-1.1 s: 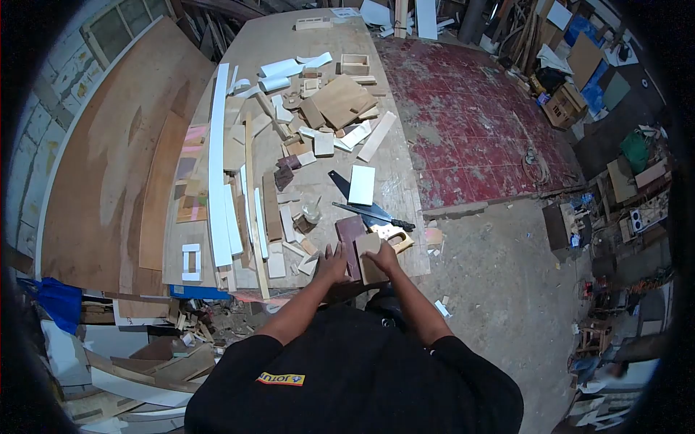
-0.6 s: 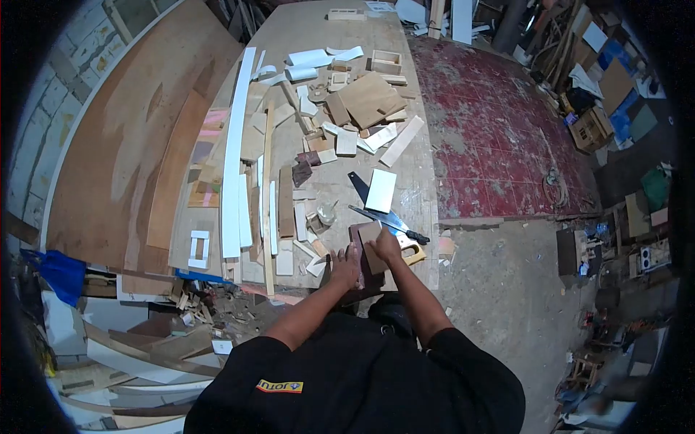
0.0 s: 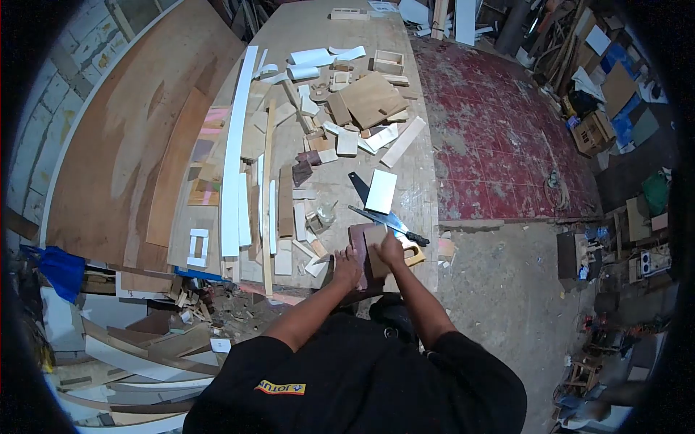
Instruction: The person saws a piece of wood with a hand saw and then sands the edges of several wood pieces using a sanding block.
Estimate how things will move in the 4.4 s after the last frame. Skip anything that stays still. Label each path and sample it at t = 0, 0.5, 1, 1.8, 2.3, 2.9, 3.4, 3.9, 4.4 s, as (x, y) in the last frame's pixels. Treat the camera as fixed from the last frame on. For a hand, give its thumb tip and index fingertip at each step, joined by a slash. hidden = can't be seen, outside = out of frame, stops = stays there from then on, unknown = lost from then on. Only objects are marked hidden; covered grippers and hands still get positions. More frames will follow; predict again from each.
small rectangular plywood piece: (377, 251) (383, 273) (377, 267) (370, 267) (366, 254) (365, 251) (362, 223) (362, 225) (363, 254)
left hand: (357, 282)/(351, 248) (356, 287)/(352, 249) (356, 286)/(352, 248) (353, 267)/(351, 251) (348, 268)/(349, 252) (347, 276)/(347, 257) (345, 274)/(343, 268) (347, 274)/(345, 262) (351, 269)/(349, 256)
right hand: (372, 245)/(387, 234) (375, 267)/(389, 250) (371, 263)/(385, 245) (365, 266)/(372, 256) (363, 248)/(372, 238) (364, 249)/(370, 241) (363, 232)/(370, 221) (361, 231)/(369, 220) (360, 254)/(367, 246)

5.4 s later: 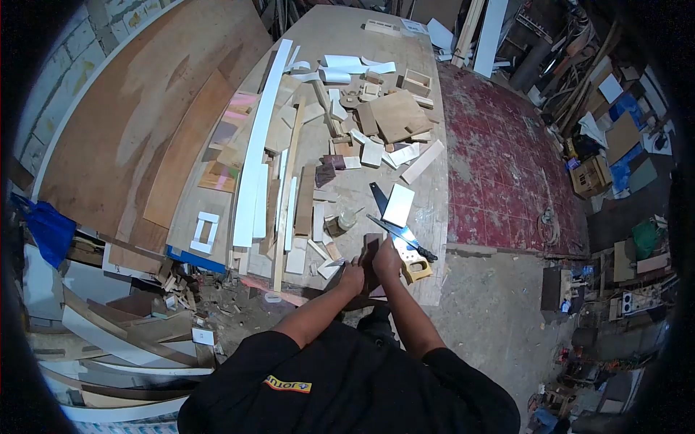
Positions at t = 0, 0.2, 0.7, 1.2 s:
small rectangular plywood piece: (383, 245) (381, 268) (382, 229) (432, 259)
left hand: (360, 280)/(361, 264) (363, 275)/(364, 257) (361, 284)/(357, 273) (294, 248)/(282, 240)
right hand: (379, 248)/(388, 241) (378, 268)/(387, 260) (385, 235)/(393, 225) (436, 253)/(441, 248)

